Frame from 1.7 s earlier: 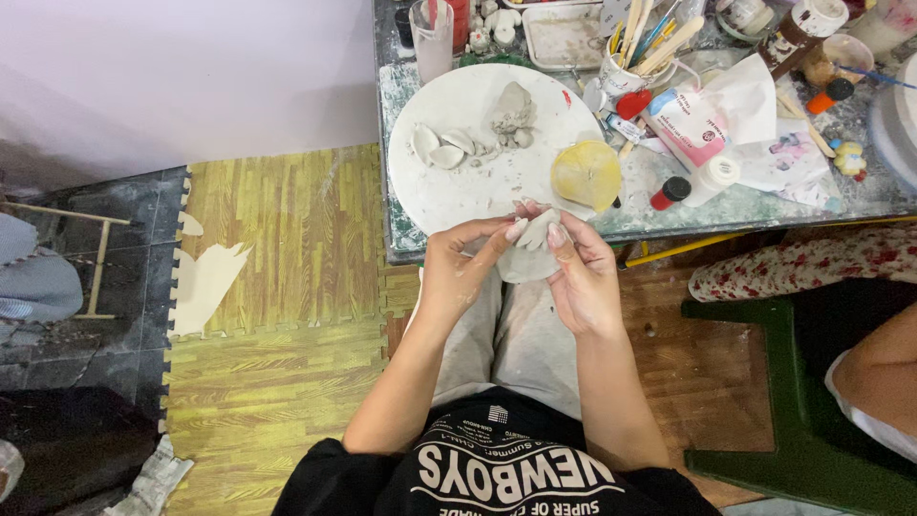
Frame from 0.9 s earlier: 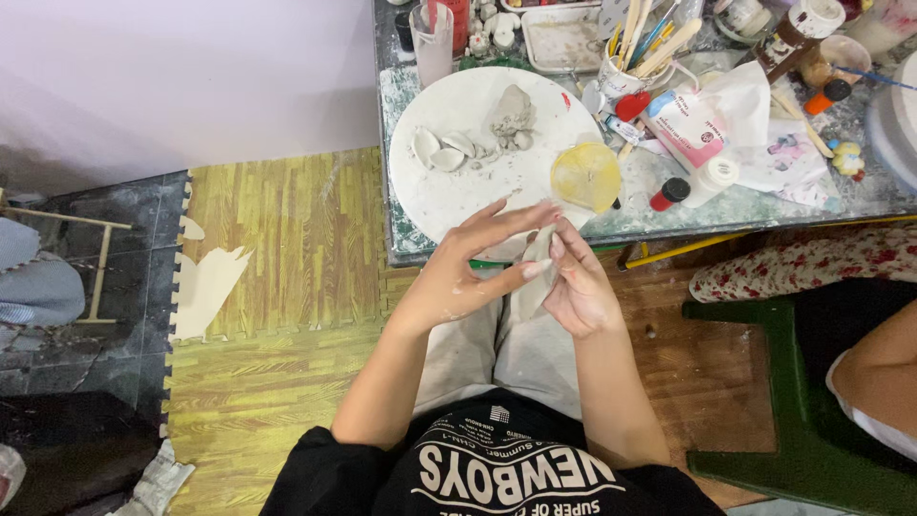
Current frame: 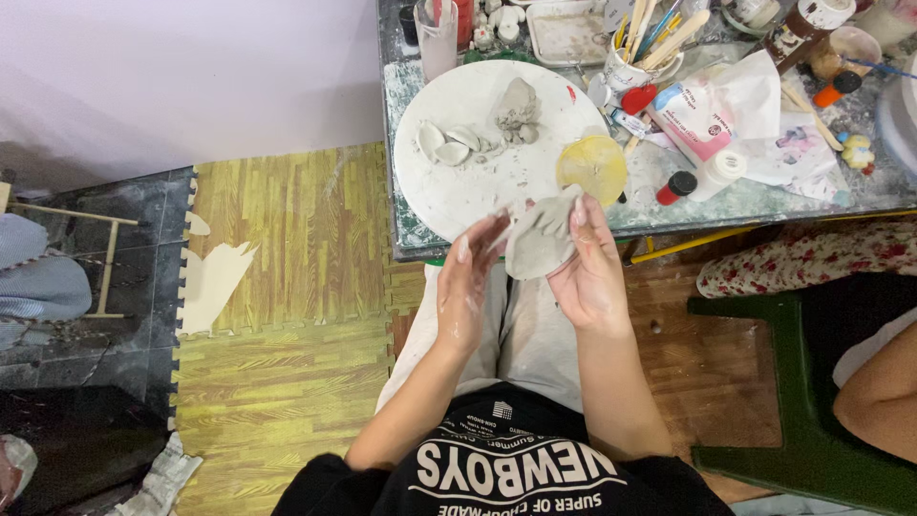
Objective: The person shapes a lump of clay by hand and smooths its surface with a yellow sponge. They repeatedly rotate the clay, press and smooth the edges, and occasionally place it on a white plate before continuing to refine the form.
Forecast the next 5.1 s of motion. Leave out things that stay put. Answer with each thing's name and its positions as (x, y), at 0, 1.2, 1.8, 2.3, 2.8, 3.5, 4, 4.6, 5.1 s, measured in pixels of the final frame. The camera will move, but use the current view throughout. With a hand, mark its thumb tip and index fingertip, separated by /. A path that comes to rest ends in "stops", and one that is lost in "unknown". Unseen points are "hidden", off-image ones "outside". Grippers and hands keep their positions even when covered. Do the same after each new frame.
flat strawberry-shaped clay piece: (542, 236) (515, 235) (513, 236) (511, 234) (514, 239) (510, 237) stops
left hand: (463, 243)/(493, 216) (473, 212)/(513, 178) (463, 213)/(508, 173) (458, 219)/(512, 175) (466, 220)/(520, 181) (462, 217)/(517, 180) (462, 217)/(517, 181) (469, 230)/(509, 184) (469, 233)/(491, 174)
right hand: (580, 214)/(570, 194) (539, 302)/(560, 278) (565, 299)/(570, 256) (557, 311)/(567, 262) (552, 292)/(574, 238) (582, 324)/(598, 255) (555, 312)/(586, 246) (526, 304)/(570, 239) (596, 264)/(630, 209)

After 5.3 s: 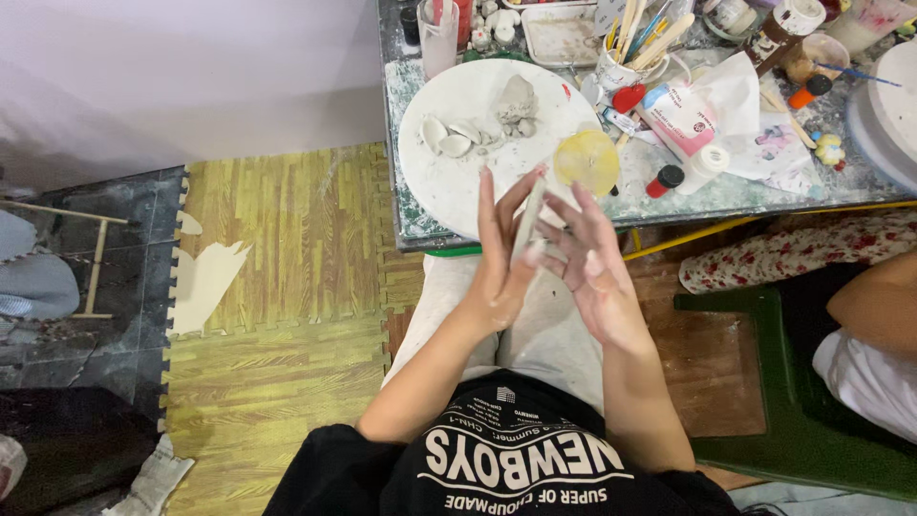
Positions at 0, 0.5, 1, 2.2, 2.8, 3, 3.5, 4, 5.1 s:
flat strawberry-shaped clay piece: (527, 222) (564, 242) (523, 216) (503, 209) (506, 207) stops
round yellow sponge: (586, 163) (586, 163) (586, 163) (529, 205) (536, 211) (536, 203) (532, 213) (540, 209) (560, 204)
left hand: (536, 247)/(480, 173) (581, 286)/(554, 178) (546, 250)/(512, 164) (517, 229)/(504, 165) (520, 231)/(505, 166) (522, 232)/(508, 174) (525, 231)/(504, 165) stops
right hand: (595, 257)/(578, 190) (592, 246)/(568, 205) (603, 218)/(561, 188) (543, 211)/(536, 193) (546, 218)/(531, 196) (552, 212)/(532, 198) (554, 219)/(531, 207) (564, 213)/(536, 202) (583, 208)/(558, 194)

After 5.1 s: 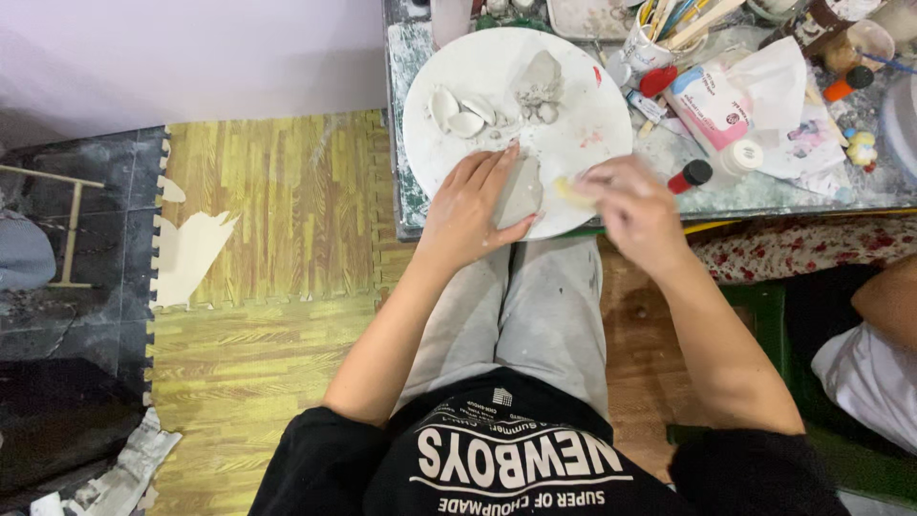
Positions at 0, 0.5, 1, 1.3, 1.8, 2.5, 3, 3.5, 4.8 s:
flat strawberry-shaped clay piece: (520, 192) (526, 192) (521, 222) (526, 226) (522, 227) (528, 225) (526, 225) (530, 224) (521, 224)
round yellow sponge: (575, 192) (595, 191) (550, 193) (544, 195) (532, 200) (558, 189) (545, 189) (540, 189) (640, 181)
left hand: (531, 217)/(512, 141) (516, 215)/(523, 151) (501, 191)/(539, 175) (503, 196)/(543, 189) (502, 195)/(541, 170) (495, 188)/(546, 159) (497, 187)/(539, 169) (496, 187)/(537, 165) (480, 188)/(531, 157)
right hand: (597, 197)/(572, 181) (609, 191)/(595, 168) (580, 208)/(548, 179) (573, 215)/(539, 180) (565, 227)/(531, 190) (581, 205)/(565, 182) (578, 205)/(554, 182) (563, 212)/(538, 190) (647, 164)/(652, 141)

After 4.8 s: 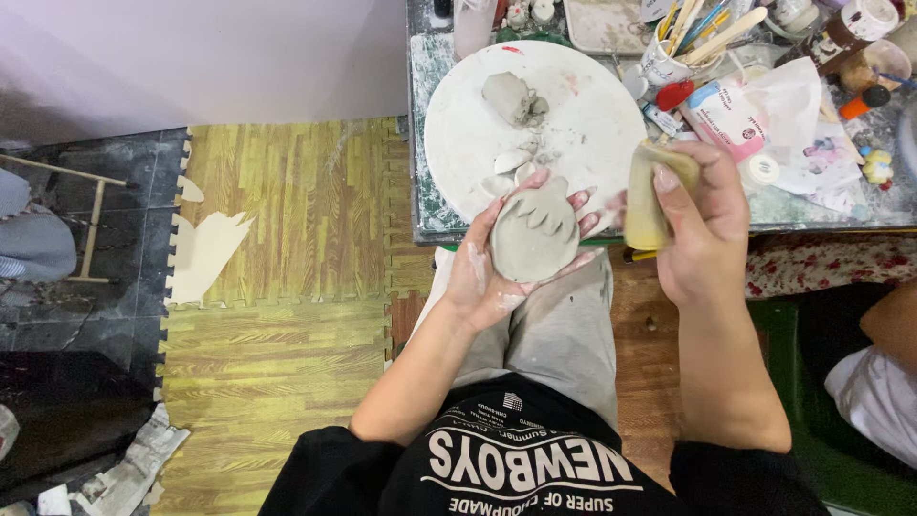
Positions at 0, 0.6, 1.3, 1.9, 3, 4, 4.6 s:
round yellow sponge: (655, 193) (650, 214) (561, 213) (575, 215) (576, 218) (616, 244) (606, 245)
left hand: (496, 196)/(546, 167) (500, 198)/(544, 172) (497, 205)/(555, 194) (497, 205)/(555, 194) (499, 208)/(554, 198) (495, 208)/(551, 206) (497, 214)/(543, 204)
right hand: (662, 176)/(667, 155) (644, 201)/(647, 180) (582, 227)/(575, 205) (586, 224)/(578, 203) (587, 226)/(583, 207) (604, 232)/(611, 215) (591, 243)/(597, 223)

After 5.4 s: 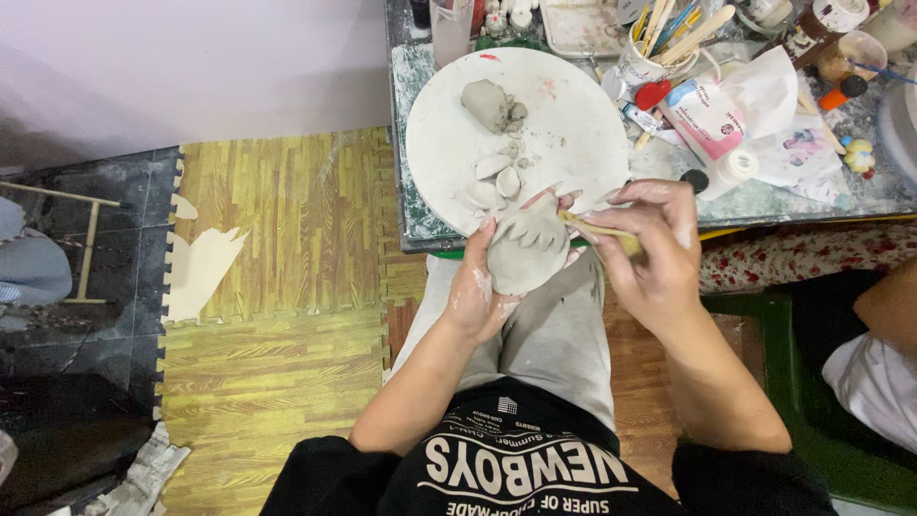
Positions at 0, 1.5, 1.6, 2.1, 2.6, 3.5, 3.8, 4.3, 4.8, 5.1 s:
round yellow sponge: (602, 234) (517, 223) (520, 212) (594, 217) (625, 227) (604, 254) (575, 269) (556, 264) (545, 259) (557, 260)
left hand: (490, 212)/(550, 194) (492, 215)/(537, 196) (492, 214)/(535, 196) (493, 210)/(551, 179) (507, 211)/(553, 183) (498, 213)/(534, 179) (503, 211)/(541, 181) (493, 214)/(532, 181) stops
right hand: (593, 227)/(596, 212) (540, 237)/(530, 212) (539, 237)/(525, 211) (579, 210)/(575, 191) (604, 215)/(617, 198) (606, 231)/(608, 236) (571, 252)/(581, 244) (548, 268)/(564, 254) (548, 269)/(560, 253) (551, 264)/(566, 248)

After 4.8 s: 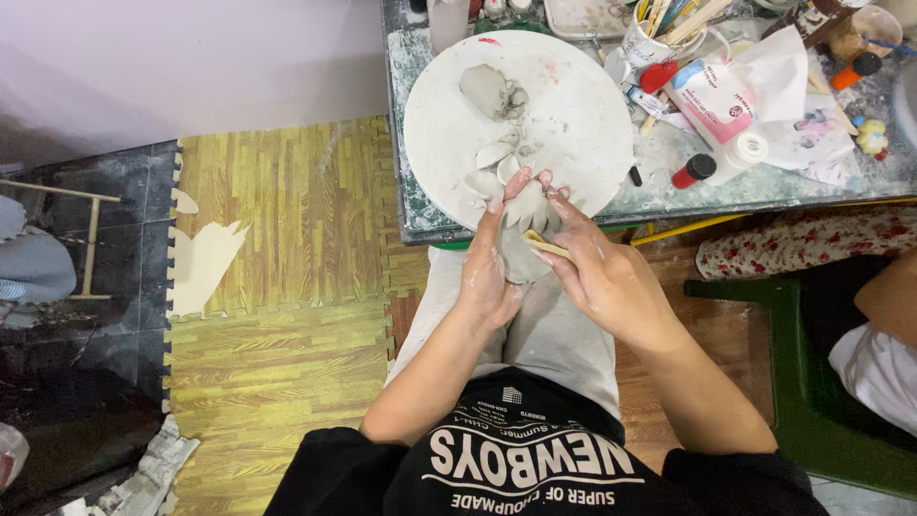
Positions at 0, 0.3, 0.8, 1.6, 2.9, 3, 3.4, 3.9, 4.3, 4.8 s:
round yellow sponge: (549, 247) (561, 248) (651, 218) (611, 228) (587, 244) (587, 234) (575, 247) (574, 249) (617, 246) (580, 251)
right hand: (553, 257)/(564, 241) (555, 252)/(571, 235) (670, 201)/(660, 194) (614, 233)/(608, 214) (608, 253)/(589, 232) (608, 250)/(593, 231) (603, 264)/(581, 240) (602, 268)/(581, 242) (622, 258)/(624, 235) (597, 271)/(588, 248)

